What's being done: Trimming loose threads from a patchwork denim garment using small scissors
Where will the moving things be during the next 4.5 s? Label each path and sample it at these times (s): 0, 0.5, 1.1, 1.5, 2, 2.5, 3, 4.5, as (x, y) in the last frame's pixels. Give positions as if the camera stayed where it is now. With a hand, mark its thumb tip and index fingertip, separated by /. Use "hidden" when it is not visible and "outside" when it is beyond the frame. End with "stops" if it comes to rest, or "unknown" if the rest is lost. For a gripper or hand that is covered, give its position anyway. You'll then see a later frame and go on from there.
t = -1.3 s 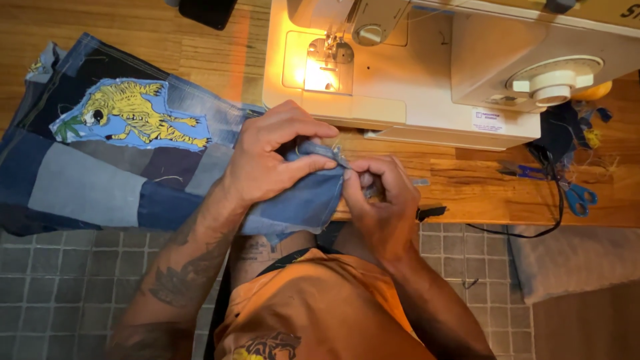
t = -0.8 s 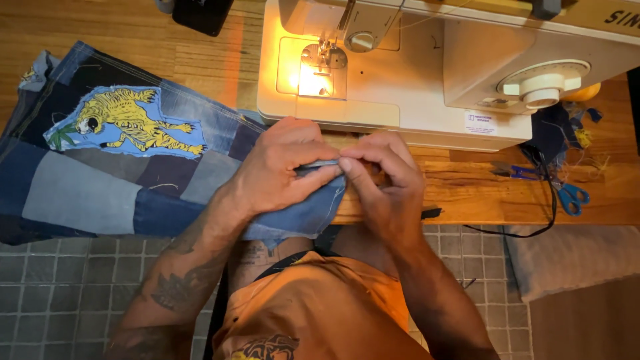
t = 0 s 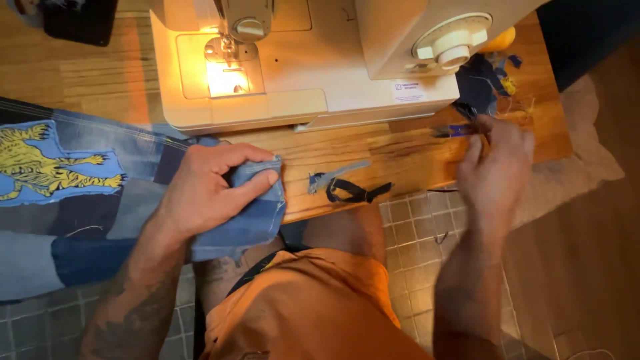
patchwork denim garment with tiger patch: (85, 195) (55, 210) (59, 207) (59, 208) (57, 208) (52, 212) (56, 212) (57, 218)
purple thread snips: (458, 130) (419, 155) (297, 167) (289, 168) (304, 170) (332, 149) (344, 177) (386, 157)
bunch of blue and black fabric scraps: (347, 186) (347, 186) (347, 186) (347, 186) (347, 186) (347, 186) (347, 186) (366, 147)
right hand: (471, 140)/(469, 118) (429, 161)/(421, 151) (302, 175)/(300, 156) (293, 173)/(293, 161) (307, 174)/(308, 156) (298, 145)/(304, 142) (318, 170)/(319, 161) (374, 152)/(381, 134)

